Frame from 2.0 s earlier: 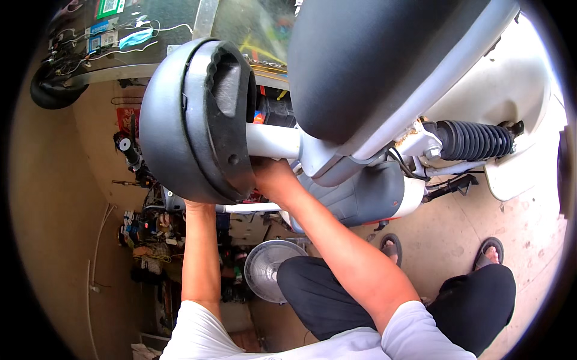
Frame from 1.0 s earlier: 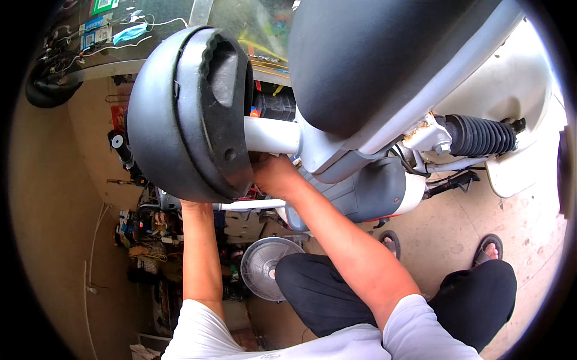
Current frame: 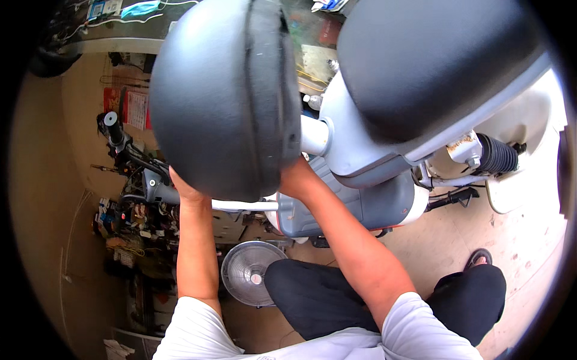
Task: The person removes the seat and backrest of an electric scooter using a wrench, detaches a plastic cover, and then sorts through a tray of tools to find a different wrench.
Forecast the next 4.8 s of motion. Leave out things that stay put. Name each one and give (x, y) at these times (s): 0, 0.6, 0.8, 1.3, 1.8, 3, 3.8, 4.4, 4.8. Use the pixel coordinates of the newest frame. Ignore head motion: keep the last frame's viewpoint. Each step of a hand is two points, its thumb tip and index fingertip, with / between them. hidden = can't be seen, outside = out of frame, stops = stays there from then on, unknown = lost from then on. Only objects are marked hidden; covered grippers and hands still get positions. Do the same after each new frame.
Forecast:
left hand: (176, 146)/(193, 127) (181, 124)/(207, 102) (181, 119)/(208, 96) (184, 119)/(209, 97) (188, 118)/(213, 99) (194, 110)/(218, 102) (208, 169)/(245, 132) (219, 174)/(246, 129) (227, 174)/(250, 131)
right hand: (256, 168)/(251, 154) (265, 167)/(264, 139) (266, 161)/(265, 133) (282, 162)/(280, 138) (276, 123)/(273, 112) (288, 132)/(288, 143) (387, 30)/(374, 69) outside/(302, 36) outside/(316, 14)

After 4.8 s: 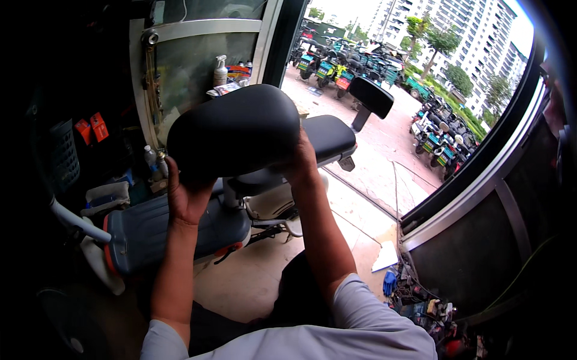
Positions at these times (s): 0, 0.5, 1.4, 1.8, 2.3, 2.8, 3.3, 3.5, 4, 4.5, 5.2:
right hand: (296, 120)/(281, 120) (283, 141)/(283, 144) (281, 144)/(279, 147) (294, 138)/(277, 144) (302, 142)/(273, 144) (302, 140)/(274, 143) (279, 145)/(272, 149) (272, 147)/(272, 153) (263, 145)/(246, 135) (265, 142)/(248, 132) (271, 143)/(250, 131)

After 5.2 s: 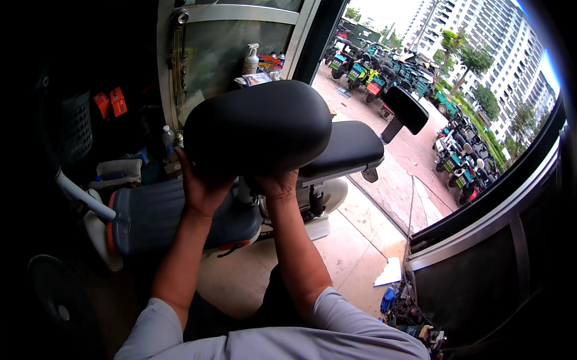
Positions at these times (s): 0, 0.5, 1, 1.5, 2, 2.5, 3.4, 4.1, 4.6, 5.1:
small silver wrench: hidden hidden hidden (227, 205) (227, 207) (227, 212) (230, 208) (217, 214) (224, 206) (225, 198)
left hand: (179, 148)/(214, 129) (183, 147)/(216, 128) (199, 190)/(201, 193) (206, 212)/(203, 200) (216, 202)/(219, 199) (210, 202)/(214, 198) (207, 204)/(205, 198) (194, 186)/(192, 175) (206, 200)/(203, 192) (207, 201)/(202, 195)
right hand: (294, 143)/(272, 127) (285, 142)/(271, 138) (222, 235)/(220, 239) (230, 213)/(230, 207) (236, 221)/(236, 219) (235, 221)/(234, 216) (239, 216)/(239, 216) (221, 234)/(227, 222) (229, 217)/(228, 212) (227, 206)/(229, 201)

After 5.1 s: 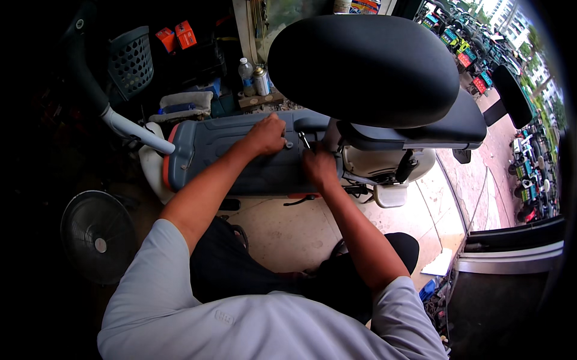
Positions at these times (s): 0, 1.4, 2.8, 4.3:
dark gray plastic footboard cover: (252, 158) (252, 158) (230, 163) (262, 134)
small silver wrench: (306, 142) (286, 129) (293, 163) (373, 164)
left hand: (284, 142)/(279, 134) (288, 108)/(274, 109) (216, 102)/(219, 116) (175, 106)/(181, 104)
right hand: (306, 151)/(309, 146) (287, 137)/(293, 138) (276, 189)/(281, 162) (350, 180)/(344, 167)

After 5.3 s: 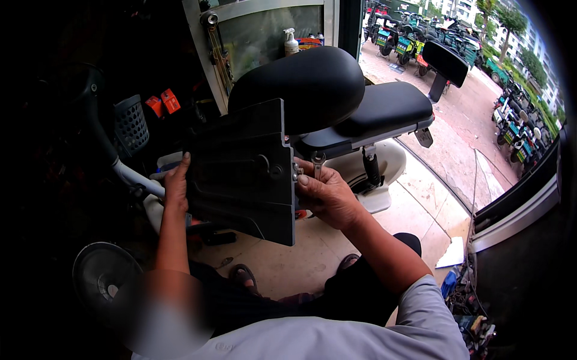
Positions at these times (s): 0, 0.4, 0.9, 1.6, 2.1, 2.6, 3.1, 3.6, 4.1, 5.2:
dark gray plastic footboard cover: (242, 173) (239, 180) (221, 190) (221, 175) (225, 182) (217, 174) (192, 163) (199, 166) (190, 168) (191, 173)
small silver wrench: (317, 167) (314, 176) (294, 189) (289, 191) (271, 218) (270, 204) (290, 188) (338, 149) (386, 108) hidden
left hand: (188, 154)/(196, 159) (187, 156)/(197, 161) (161, 160)/(173, 156) (170, 158)/(184, 158) (202, 166)/(217, 166) (196, 173)/(201, 169) (170, 172)/(176, 164) (176, 176)/(180, 168) (167, 177)/(174, 167) (163, 177)/(170, 169)
right hand: (303, 178)/(286, 162) (295, 187)/(281, 169) (281, 205)/(270, 189) (280, 206)/(280, 190) (279, 217)/(265, 205) (276, 207)/(265, 183) (289, 194)/(286, 196) (406, 114)/(398, 104) (390, 128)/(388, 120) (255, 214)/(249, 209)

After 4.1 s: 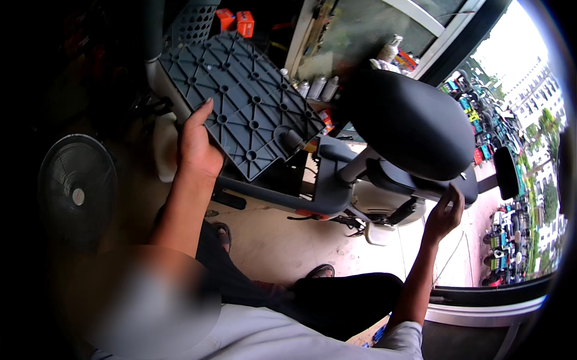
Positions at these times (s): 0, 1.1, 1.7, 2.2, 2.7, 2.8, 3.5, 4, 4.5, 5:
dark gray plastic footboard cover: (242, 103) (240, 106) (245, 105) (250, 102) (252, 106) (253, 104) (263, 119) (257, 120) (256, 134) (252, 133)
small silver wrench: (462, 177) hidden hidden (465, 164) stops
bunch of keys with black fob: hidden hidden (322, 184) (330, 191) (328, 188) (319, 191) (319, 198) (319, 201) (302, 164) (296, 170)
left hand: (212, 99)/(224, 91) (210, 98)/(220, 92) (209, 95)/(220, 90) (216, 90)/(227, 86) (218, 90)/(226, 86) (217, 91)/(225, 86) (216, 97)/(229, 97) (212, 108)/(226, 103) (218, 134)/(235, 136) (221, 138)/(236, 136)
right hand: (448, 191)/(451, 184) (265, 180)/(262, 172) (323, 184)/(316, 187) (333, 197)/(323, 185) (331, 196)/(323, 179) (324, 197)/(320, 177) (326, 205)/(318, 193) (326, 195)/(324, 193) (301, 166)/(311, 166) (294, 173)/(307, 172)

